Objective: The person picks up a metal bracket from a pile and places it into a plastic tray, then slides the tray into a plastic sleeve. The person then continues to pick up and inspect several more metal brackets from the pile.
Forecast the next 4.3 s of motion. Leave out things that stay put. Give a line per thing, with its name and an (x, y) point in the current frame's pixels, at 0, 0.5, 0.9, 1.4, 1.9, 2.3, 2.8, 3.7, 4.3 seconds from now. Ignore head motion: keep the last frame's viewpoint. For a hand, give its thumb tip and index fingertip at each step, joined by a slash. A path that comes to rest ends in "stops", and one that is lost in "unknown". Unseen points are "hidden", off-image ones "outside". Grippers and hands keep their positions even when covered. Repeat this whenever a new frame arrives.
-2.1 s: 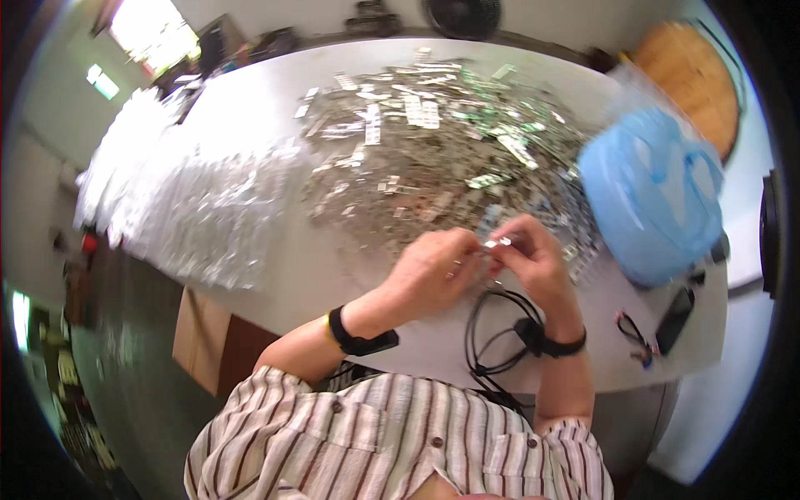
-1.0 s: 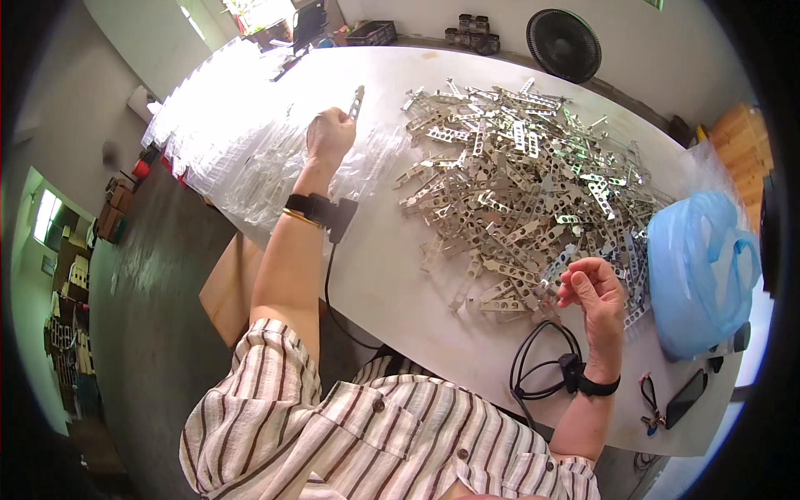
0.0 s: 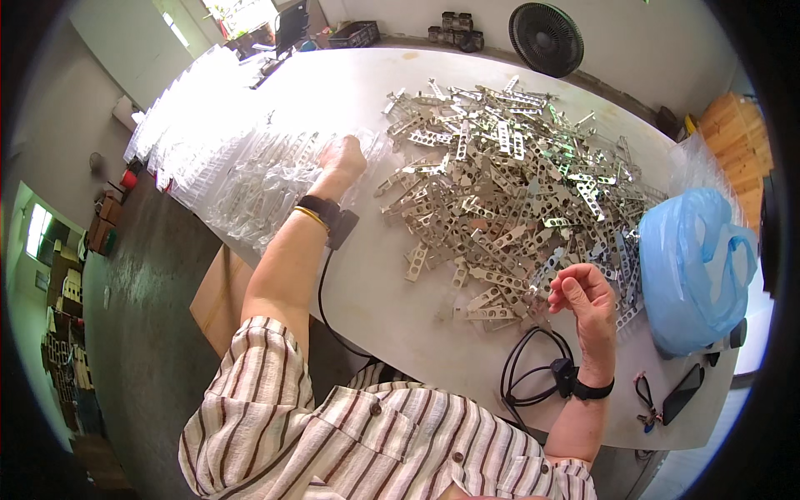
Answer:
coiled black cable: (535, 367) (535, 367) (535, 367) (535, 367) (535, 367) (533, 365) (522, 374) (517, 394) (519, 405)
left hand: (354, 159)/(353, 154) (355, 156)/(354, 153) (388, 196)/(378, 176) (389, 300)/(387, 280) (385, 286)/(386, 271) (383, 287)/(385, 279) (398, 297)/(394, 284) (368, 338)/(389, 309) (366, 359)/(393, 336)
right hand: (570, 277)/(563, 275) (568, 276)/(562, 273) (577, 273)/(569, 272) (631, 279)/(618, 274) (581, 353)/(583, 343) (564, 352)/(572, 342) (572, 365)/(580, 361) (536, 401)/(546, 394) (531, 409)/(540, 403)

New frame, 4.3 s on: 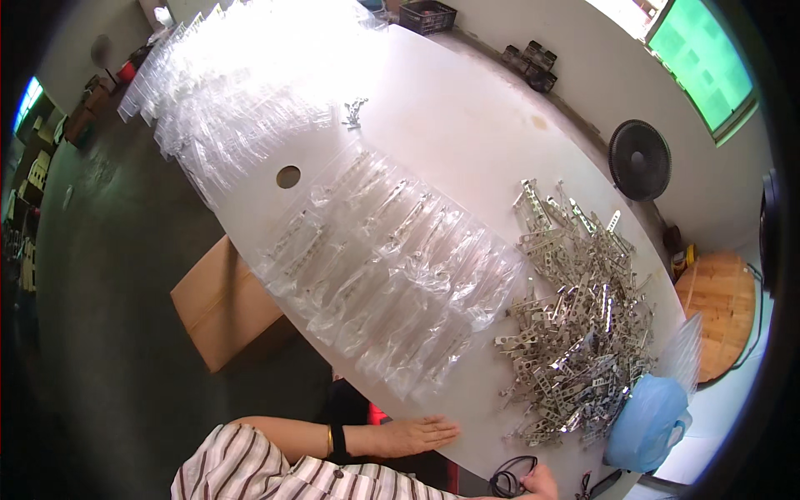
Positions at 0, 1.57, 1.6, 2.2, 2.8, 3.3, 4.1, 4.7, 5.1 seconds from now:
wide metal hinge bracket: (355, 112) (348, 112) (348, 112) (391, 109) (603, 178) (628, 372) (561, 419) (564, 334) (430, 170)
coiled black cable: (512, 477) (505, 482) (502, 482) (480, 478) (533, 457) (562, 450) (539, 459) (529, 423) (514, 433)
left hand: (424, 447)/(455, 434) (364, 142)/(350, 144) (365, 142)/(352, 143) (389, 135)/(386, 134) (543, 251)/(553, 249) (542, 420)/(532, 421) (512, 426)/(488, 423) (506, 374)/(496, 376) (436, 168)/(435, 179)
right hand: (516, 478)/(522, 475) (501, 492)/(500, 489) (499, 492)/(497, 487) (478, 490)/(479, 485) (571, 469)/(592, 440) (594, 419)/(585, 411) (580, 406)/(566, 415) (568, 383)/(555, 390) (540, 415)/(540, 412)

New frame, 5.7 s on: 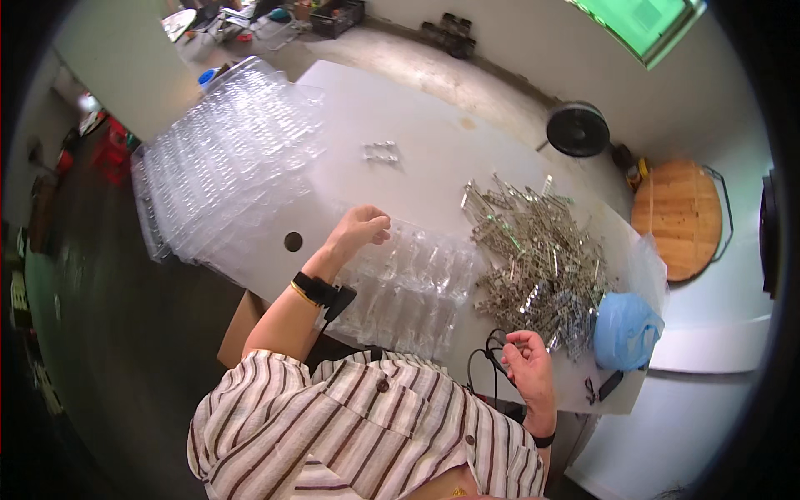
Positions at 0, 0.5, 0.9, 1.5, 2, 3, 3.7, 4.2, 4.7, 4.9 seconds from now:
empty clear plastic tray: (225, 150) (225, 150) (224, 149) (226, 146) (221, 73) (382, 270) (391, 280) stops
coiled black cable: (490, 360) (493, 354) (490, 356) (495, 365) (497, 358) (506, 351) (476, 348) (473, 348) (476, 364) (469, 362)
left hand: (387, 218)/(388, 221) (232, 191)/(252, 194) (219, 179)/(248, 181) (219, 182)/(238, 179) (215, 184)/(240, 187) (344, 329)/(356, 340) (358, 330)/(370, 344) (333, 298)/(334, 316) (312, 259)/(304, 256) (309, 265)/(305, 259)
right hand: (507, 347)/(510, 339) (512, 339)/(518, 321) (512, 344)/(513, 329) (514, 353)/(517, 338) (515, 348)/(517, 334) (524, 340)/(524, 327) (470, 316)/(478, 309) (460, 318)/(469, 309) (470, 334)/(473, 323) (471, 331)/(471, 321)

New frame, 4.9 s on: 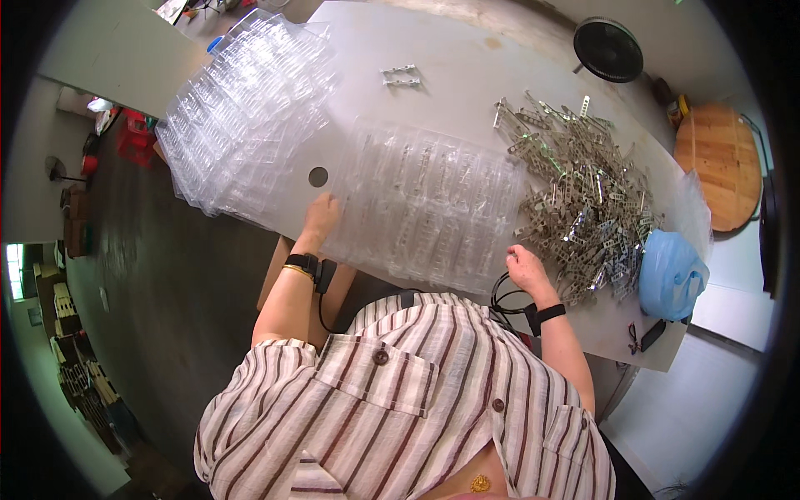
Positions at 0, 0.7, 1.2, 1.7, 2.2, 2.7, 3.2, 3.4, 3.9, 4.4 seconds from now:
left hand: (335, 200)/(332, 196) (335, 204)/(334, 195) (352, 206)/(350, 201) stops
right hand: (510, 262)/(510, 251) (493, 261)/(505, 250) (484, 265)/(496, 262) (484, 262)/(496, 262) (485, 264)/(491, 264) (486, 264)/(492, 261) (489, 265)/(498, 257) (490, 265)/(497, 261) (489, 260)/(504, 260) (488, 256)/(501, 262)

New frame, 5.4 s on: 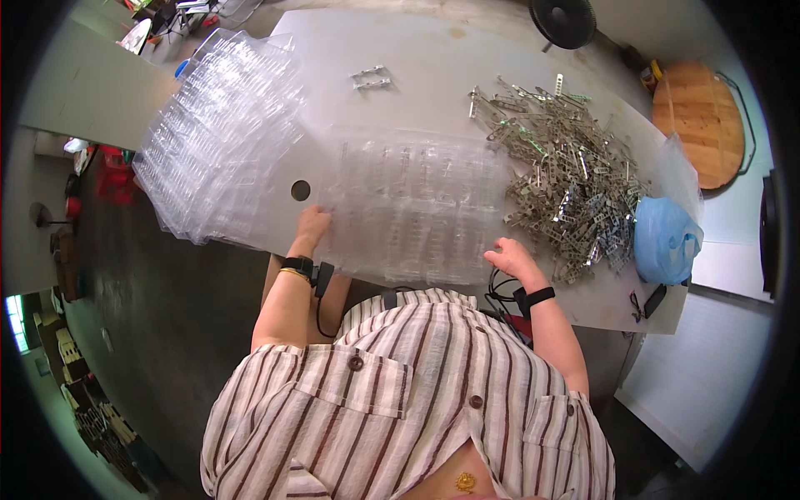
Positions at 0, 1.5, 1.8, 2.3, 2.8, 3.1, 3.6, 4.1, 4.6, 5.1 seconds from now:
left hand: (327, 217)/(324, 208) (332, 219)/(332, 205) (327, 219)/(328, 205) (325, 220)/(326, 205) (325, 220)/(327, 205) (323, 220)/(326, 205) (315, 212)/(310, 203) (316, 209)/(312, 209) (315, 201)/(311, 196) (325, 181)/(322, 180)
right hand: (489, 254)/(497, 246) (483, 257)/(491, 247) (482, 259)/(495, 249) (488, 261)/(491, 264) (487, 262)/(491, 264) (486, 262)/(490, 263) (483, 261)/(492, 258) (483, 262)/(491, 263) (486, 264)/(491, 264) (501, 259)/(503, 258)

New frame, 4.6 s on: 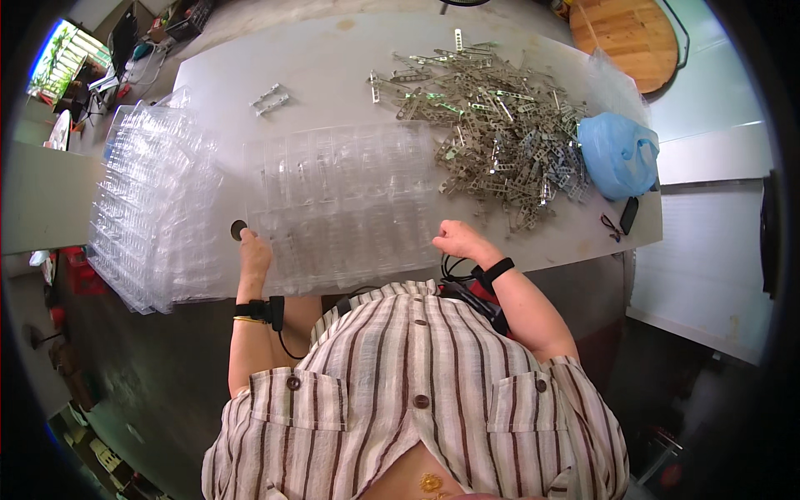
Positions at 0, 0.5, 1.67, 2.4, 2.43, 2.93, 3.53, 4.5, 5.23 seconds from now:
empty clear plastic tray: (344, 204) (353, 192) (467, 124) (464, 118) stops
stack of filled clear plastic trays: (348, 209) (348, 209) (348, 209) (346, 213) (345, 213) (346, 215) (339, 231) (308, 330) (286, 357)
coiled black cable: (458, 270) (466, 263) (500, 246) (471, 261) (471, 261) (471, 261) (471, 261) (471, 261) hidden
left hand: (257, 237)/(252, 233) (256, 216)/(255, 215) (266, 276)/(262, 286) (270, 258)/(260, 254) (273, 255)/(265, 250) (279, 246)/(277, 235) (275, 262)/(271, 246) (256, 364)/(244, 347) (255, 394)/(244, 379)
right hand: (438, 241)/(445, 239) (450, 231)/(453, 229) (487, 200)/(495, 214) (430, 216)/(434, 200) (429, 215)/(432, 200) (435, 222)/(430, 202) (436, 238)/(432, 216) (398, 322)/(388, 290) (374, 365)/(362, 341)

